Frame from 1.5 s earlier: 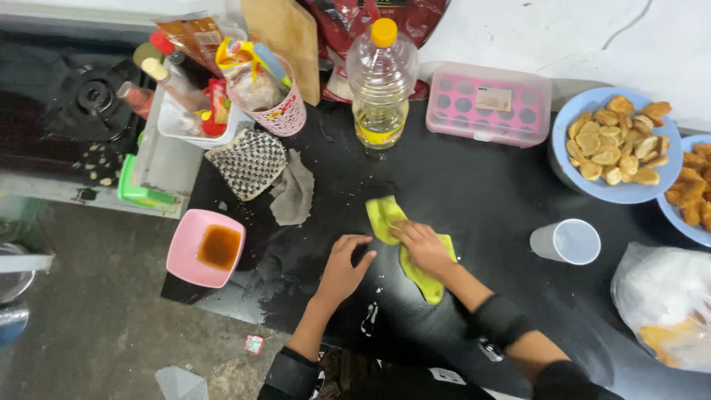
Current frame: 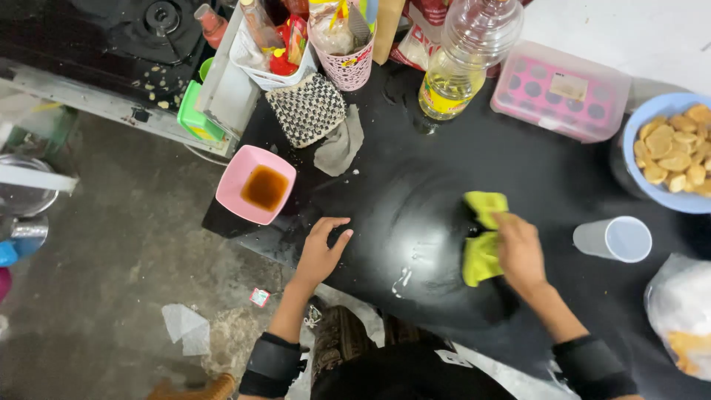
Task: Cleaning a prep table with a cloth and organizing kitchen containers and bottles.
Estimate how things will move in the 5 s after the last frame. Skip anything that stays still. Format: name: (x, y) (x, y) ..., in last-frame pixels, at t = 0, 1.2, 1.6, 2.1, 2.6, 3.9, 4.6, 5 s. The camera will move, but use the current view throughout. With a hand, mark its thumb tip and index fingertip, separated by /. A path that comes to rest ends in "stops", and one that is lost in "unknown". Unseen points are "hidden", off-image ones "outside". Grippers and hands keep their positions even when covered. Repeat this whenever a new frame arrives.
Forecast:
yellow-green cleaning cloth: (485, 237) (255, 259) (290, 312) (354, 330) (448, 346) (568, 308) (547, 334) (501, 296)
left hand: (349, 232)/(345, 220) (222, 294)/(227, 281) (269, 318)/(269, 284) (339, 322)/(345, 309) (399, 318)/(411, 308) (463, 322)/(462, 300) (435, 310)/(432, 292) (373, 299)/(369, 284)
right hand: (502, 238)/(496, 213) (275, 278)/(259, 262) (291, 317)/(280, 309) (363, 335)/(377, 313) (478, 366)/(490, 359) (560, 279)/(585, 265) (561, 324)/(603, 311) (503, 277)/(536, 263)

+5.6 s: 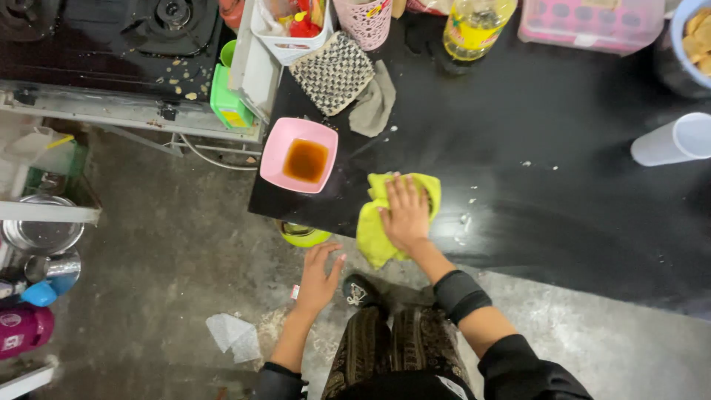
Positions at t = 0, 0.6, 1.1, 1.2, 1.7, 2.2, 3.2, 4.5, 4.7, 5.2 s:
yellow-green cleaning cloth: (394, 217) (389, 226) (465, 218) (460, 211) (402, 183) (324, 181) (389, 221) (451, 207) stops
pink square bowl with brown sauce: (299, 156) (299, 156) (303, 150) (302, 150) (266, 147) (222, 177) (276, 192) (562, 208) (570, 212) (603, 220)
left hand: (343, 259)/(339, 247) (273, 217)/(269, 207) (275, 161)/(281, 157) (275, 163)/(282, 160) (238, 165)/(248, 163) (193, 200)/(207, 196) (244, 213)/(255, 207) (522, 209)/(516, 207) (531, 217)/(526, 213) (505, 215)/(500, 204)
right hand: (380, 207)/(390, 179) (398, 223)/(407, 208) (438, 201)/(482, 181) (435, 193)/(475, 173) (372, 172)/(386, 144) (291, 182)/(292, 151) (391, 219)/(384, 199) (591, 239)/(579, 225) (603, 239)/(593, 224) (579, 216)/(609, 200)

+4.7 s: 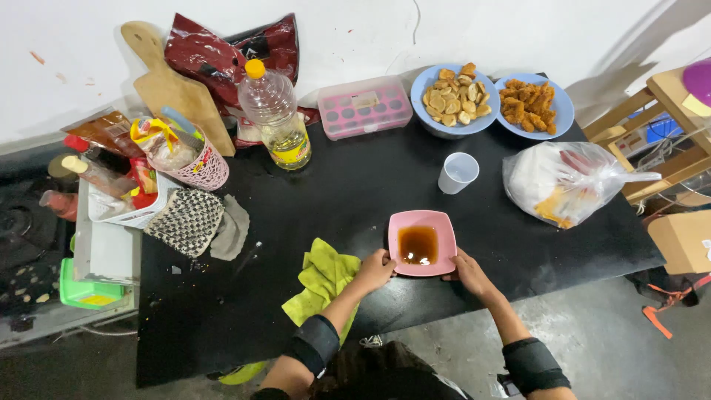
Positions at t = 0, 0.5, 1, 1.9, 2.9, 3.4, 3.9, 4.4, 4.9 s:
cooking oil bottle with yellow cap: (276, 117) (276, 117) (276, 117) (276, 118) (244, 184) (262, 171) (343, 149) (367, 152) (370, 146)
large dark red plastic bag: (231, 72) (231, 72) (231, 72) (231, 72) (285, 102) (382, 119) (410, 123) (417, 107) (417, 107)
left hand: (396, 261)/(394, 258) (361, 276)/(358, 267) (284, 244)/(280, 233) (287, 119)/(249, 91) (263, 188)/(231, 164) (281, 182)/(252, 154) (351, 163)/(328, 130) (374, 170)/(352, 132) (296, 262)/(289, 240)
right hand: (454, 255)/(444, 244) (407, 255)/(420, 234) (311, 239)/(317, 217) (307, 104)/(314, 79) (316, 86)/(314, 90) (430, 107)/(426, 106) (451, 128)/(457, 121) (413, 177)/(437, 167) (316, 284)/(331, 258)

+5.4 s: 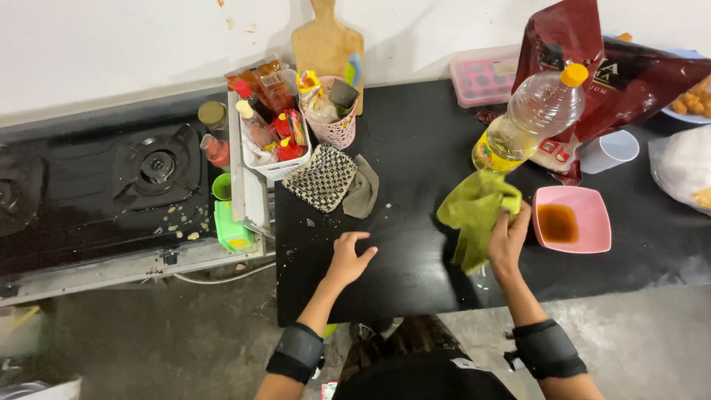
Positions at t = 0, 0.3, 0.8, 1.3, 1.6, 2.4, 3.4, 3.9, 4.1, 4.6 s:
yellow-green cleaning cloth: (478, 214) (442, 195) (448, 206) stops
pale blue plastic cup: (609, 151) (609, 151) (609, 151) (611, 151) (628, 152) (471, 159) (440, 131) (446, 130) (450, 128) (478, 147)
left hand: (375, 251)/(368, 235) (378, 229)/(370, 213) (458, 194)/(454, 174) (509, 182)/(509, 169) (500, 186)/(498, 174) (417, 195)/(402, 165) (391, 198)/(375, 163) (393, 200)/(378, 166) (396, 200)/(380, 165) (419, 199)/(409, 167)
right hand: (501, 206)/(505, 198) (431, 218)/(454, 197) (488, 192)/(499, 179) (587, 169)/(613, 160) (601, 166)/(621, 171) (459, 182)/(487, 140) (440, 153)/(445, 109) (445, 153)/(449, 109) (448, 152)/(454, 108) (467, 166)/(496, 127)

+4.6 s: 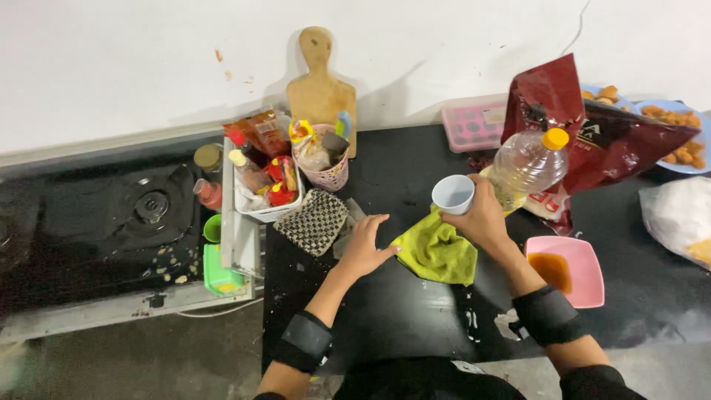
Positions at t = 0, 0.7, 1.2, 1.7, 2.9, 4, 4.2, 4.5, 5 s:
yellow-green cleaning cloth: (438, 249) (438, 249) (433, 243) (420, 221) (423, 241) (388, 165) (380, 187) (389, 233) (409, 185)
pale blue plastic cup: (453, 196) (503, 235) (489, 237) stops
left hand: (397, 247)/(386, 214) (416, 262)/(409, 228) (369, 254)/(354, 232) (365, 259)/(355, 237) (352, 262)/(352, 240) (345, 264)/(348, 241) (343, 269)/(347, 245) (345, 267)/(349, 248) (346, 269)/(351, 249)
right hand: (444, 214)/(469, 176) (488, 248)/(521, 224) (408, 241)/(427, 217) (399, 212)/(408, 193) (397, 240)/(403, 217) (363, 167)/(361, 146) (356, 193)/(348, 172) (367, 246)/(356, 225) (383, 177)/(396, 156)

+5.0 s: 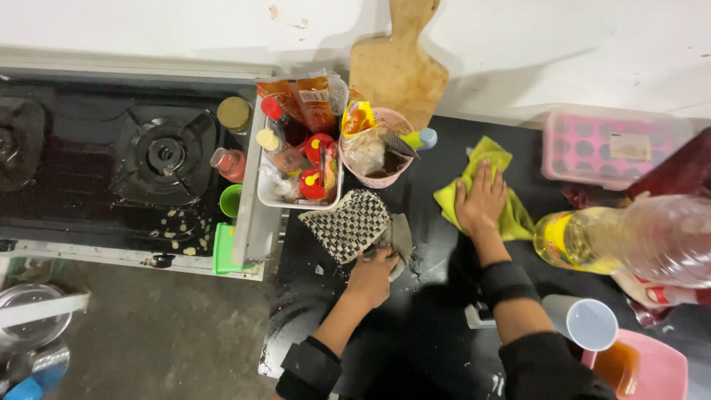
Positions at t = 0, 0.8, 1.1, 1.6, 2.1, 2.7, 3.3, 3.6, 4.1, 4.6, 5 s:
yellow-green cleaning cloth: (485, 194) (443, 272) (419, 341) (449, 381) (521, 385) (330, 322) (322, 370) (467, 375) (379, 310) (306, 294) (305, 339)
left hand: (385, 280)/(396, 257) (389, 267)/(395, 254) (389, 269)/(397, 249) (340, 342)/(342, 325) (314, 367)/(262, 325) (279, 390)/(242, 322) (278, 354)/(270, 314) (278, 335)/(276, 309) (252, 341)/(250, 319) (239, 343)/(237, 322) (240, 346)/(238, 324)
right hand: (459, 181)/(484, 159) (409, 277)/(410, 248) (386, 342)/(387, 310) (458, 385)/(463, 371) (482, 368)/(506, 346) (297, 330)/(301, 301) (314, 395)/(311, 374) (438, 367)/(451, 348) (345, 304)/(346, 279) (283, 313)/(269, 288) (301, 358)/(288, 338)

